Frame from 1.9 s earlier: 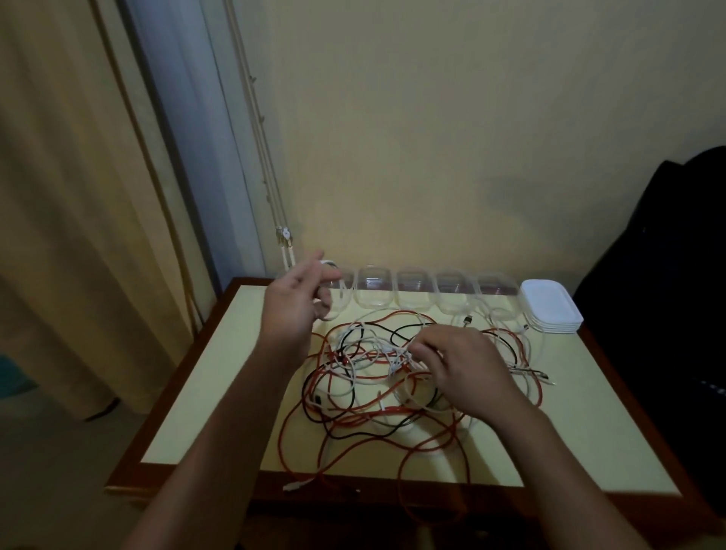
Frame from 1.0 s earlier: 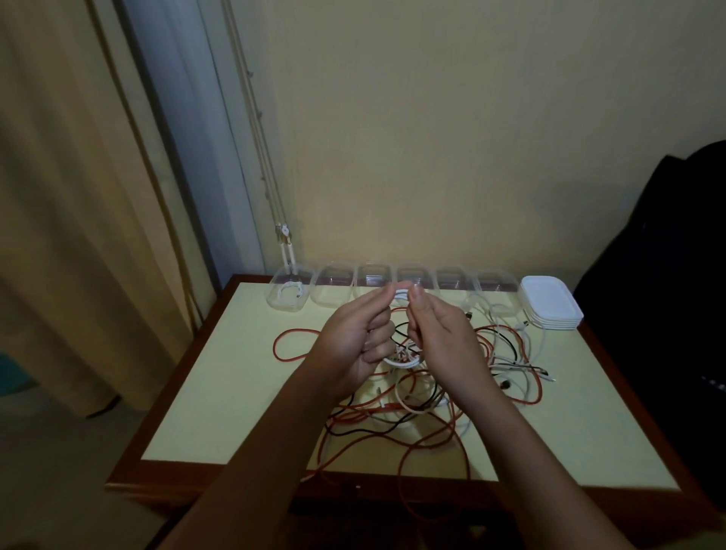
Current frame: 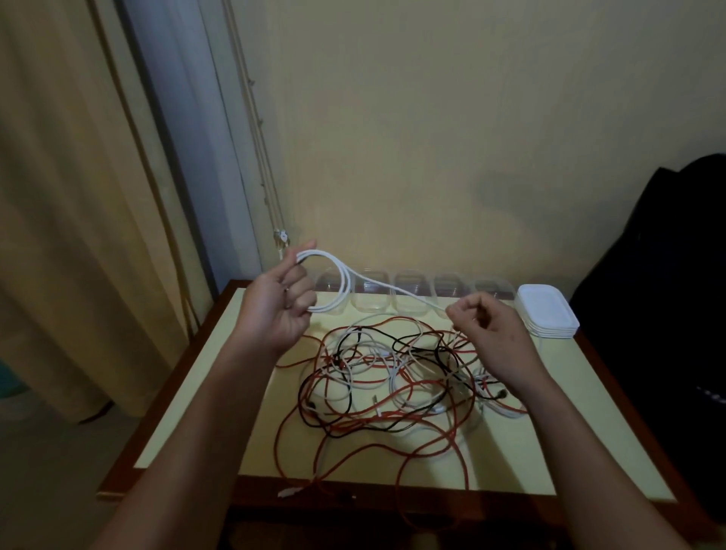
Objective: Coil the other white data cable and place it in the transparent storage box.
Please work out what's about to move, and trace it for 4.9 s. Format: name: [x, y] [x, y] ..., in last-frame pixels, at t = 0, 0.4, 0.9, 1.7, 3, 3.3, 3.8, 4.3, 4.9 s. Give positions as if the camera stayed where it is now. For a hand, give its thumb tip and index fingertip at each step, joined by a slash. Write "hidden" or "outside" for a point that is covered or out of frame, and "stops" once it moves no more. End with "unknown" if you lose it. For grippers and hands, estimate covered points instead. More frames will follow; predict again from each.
white data cable: [329, 281] [305, 281] [327, 263] [369, 261] [386, 291] [382, 292] [337, 270] [390, 331] [405, 335]
left hand: [293, 252]/[318, 244] [271, 262]/[287, 246] [308, 243]/[314, 224] [352, 226]/[368, 221] [357, 248]/[375, 247] [365, 258]/[383, 258] [305, 244]/[323, 229] [383, 290]/[400, 282] [386, 288]/[413, 292]
right hand: [449, 307]/[452, 317] [446, 342]/[448, 349] [424, 261]/[426, 275] [409, 226]/[409, 253] [411, 289]/[363, 312] [427, 290]/[410, 298] [432, 331]/[434, 343] [408, 313]/[417, 337] [422, 298]/[414, 331]

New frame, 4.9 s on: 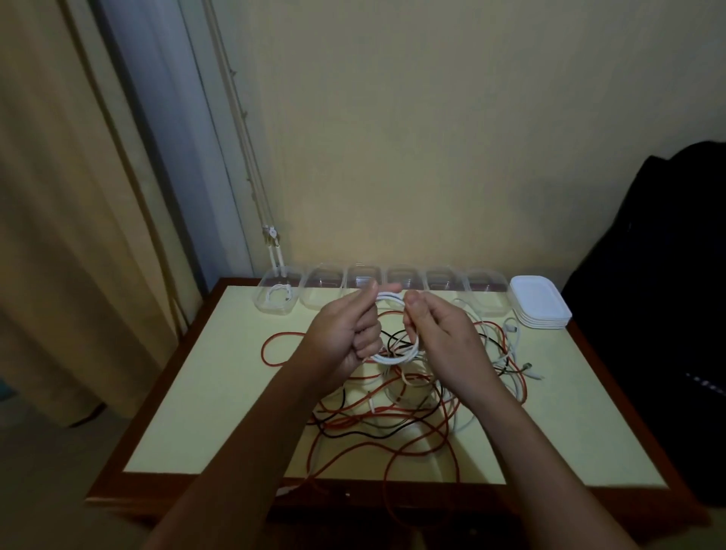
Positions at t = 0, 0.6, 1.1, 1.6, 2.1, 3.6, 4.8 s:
white data cable: [395, 331] [357, 311] [349, 316] [360, 299] [339, 302] [359, 290] [302, 385]
left hand: [374, 284]/[402, 287] [324, 271]/[349, 275] [321, 280]/[338, 282] [335, 262]/[353, 262] [310, 269]/[325, 269] [334, 254]/[346, 249] [241, 370]/[270, 328]
right hand: [411, 293]/[403, 327] [418, 328]/[437, 349] [438, 320]/[426, 337] [477, 205]/[459, 222] [435, 305]/[438, 307] [497, 304]/[502, 306] [515, 420]/[521, 429]

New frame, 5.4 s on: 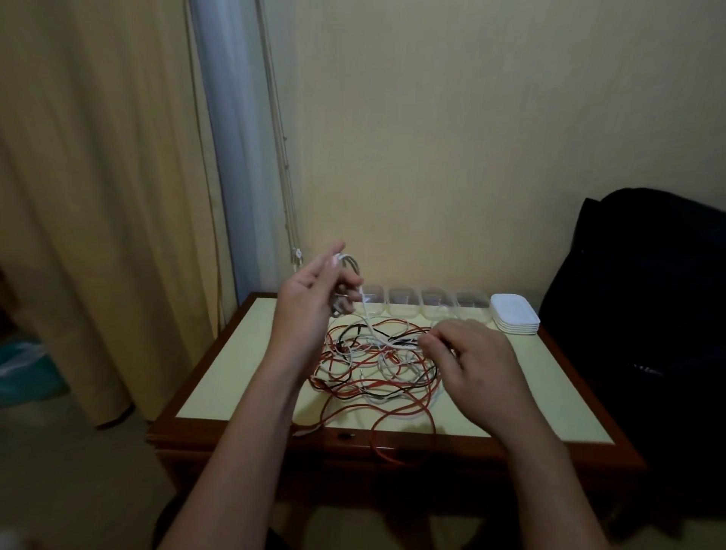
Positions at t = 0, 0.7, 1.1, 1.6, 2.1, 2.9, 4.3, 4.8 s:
white data cable: [354, 289] [400, 338] [390, 317] [309, 290] [393, 333] [379, 336] [388, 338] [366, 319]
left hand: [333, 262]/[338, 240] [390, 291]/[410, 285] [361, 276]/[383, 273] [273, 273]/[289, 253] [383, 303]/[395, 280] [357, 296]/[376, 292] [374, 301]/[390, 298] [344, 277]/[361, 268]
right hand: [425, 335]/[426, 355] [418, 293]/[410, 328] [413, 284]/[404, 315] [458, 342]/[460, 350] [412, 323]/[416, 354] [423, 341]/[413, 350] [382, 358]/[381, 355] [464, 335]/[456, 336]

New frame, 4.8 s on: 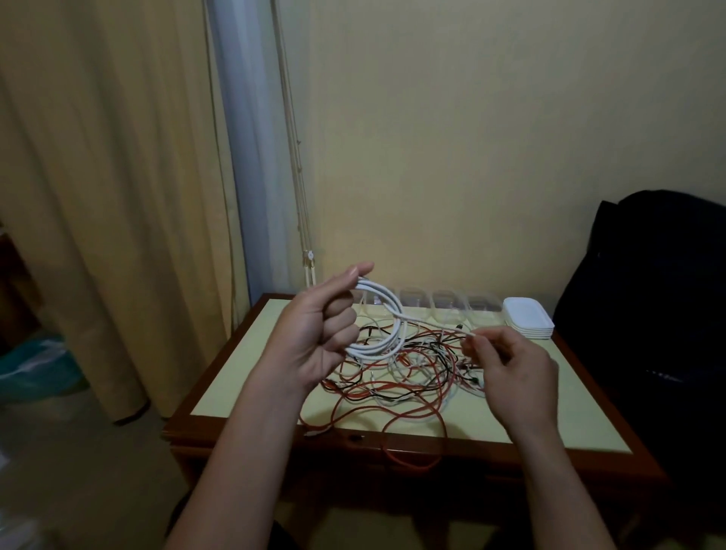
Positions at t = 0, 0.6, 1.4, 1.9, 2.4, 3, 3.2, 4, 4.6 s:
white data cable: [379, 320] [395, 317] [401, 323] [391, 333] [386, 315] [404, 323] [412, 326] [401, 362] [384, 337]
left hand: [358, 278]/[375, 269] [370, 280]/[379, 271] [372, 290]/[384, 287] [375, 296]/[389, 298] [363, 273]/[378, 272] [383, 289]/[386, 284] [391, 293]/[392, 287] [407, 324]/[414, 326] [365, 293]/[373, 295]
right hand: [477, 338]/[469, 338] [425, 339]/[423, 333] [391, 339]/[379, 327] [429, 362]/[416, 347] [449, 353]/[438, 351] [449, 338]/[434, 333] [438, 334]/[430, 323] [410, 357]/[403, 378] [434, 359]/[417, 366]

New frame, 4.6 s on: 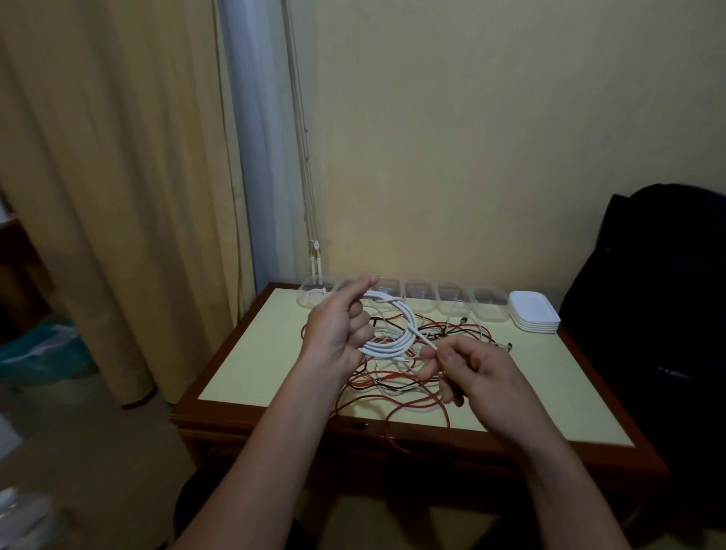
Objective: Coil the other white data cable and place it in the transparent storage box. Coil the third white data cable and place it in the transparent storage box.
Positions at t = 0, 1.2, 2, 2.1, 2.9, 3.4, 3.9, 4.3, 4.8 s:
white data cable: [390, 325] [385, 337] [355, 302] [347, 294] [313, 293] stops
white data cable: hidden hidden hidden hidden [362, 341] [362, 341] [374, 338] [386, 271] [427, 216]
left hand: [372, 282]/[379, 284] [370, 309]/[376, 316] [299, 348]/[282, 343] [301, 340]/[283, 331] [313, 310]/[298, 290] [312, 311]/[290, 291] [325, 339]/[308, 331] [391, 307]/[387, 307] [410, 231]/[407, 240]
right hand: [440, 348]/[423, 355] [397, 344]/[385, 336] [363, 298]/[362, 295] [354, 291]/[352, 289] [313, 283]/[316, 282] [332, 287]/[333, 282] [380, 326]/[384, 333] [409, 244]/[407, 255] [450, 216]/[446, 222]

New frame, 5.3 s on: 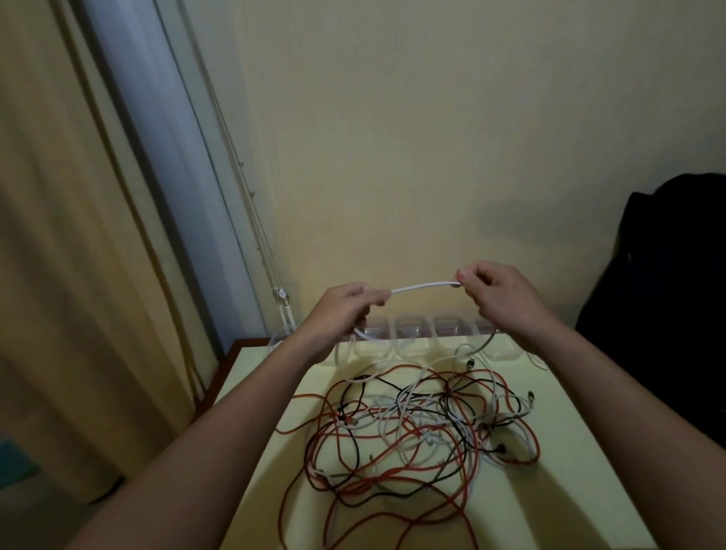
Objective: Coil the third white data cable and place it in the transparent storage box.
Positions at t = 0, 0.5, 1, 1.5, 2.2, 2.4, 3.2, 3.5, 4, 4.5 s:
white data cable: [422, 287] [402, 320] [381, 311] [407, 301] [380, 319] [385, 356] [408, 402] [413, 402] [353, 328] [367, 325]
left hand: [389, 293]/[380, 308] [411, 286]/[413, 301] [380, 265]/[396, 266] [386, 299]/[390, 332] [317, 289]/[331, 281] [333, 300]/[353, 303] [379, 339]/[409, 364] [381, 340]/[409, 341] [296, 303]/[314, 296] [318, 310]/[322, 288]
right hand: [459, 269]/[456, 290] [424, 293]/[425, 308] [394, 318]/[389, 305] [419, 291]/[413, 310] [442, 349]/[442, 361] [418, 357]/[422, 370] [404, 338]/[411, 366] [404, 333]/[415, 364] [457, 344]/[462, 348] [426, 379]/[432, 396]

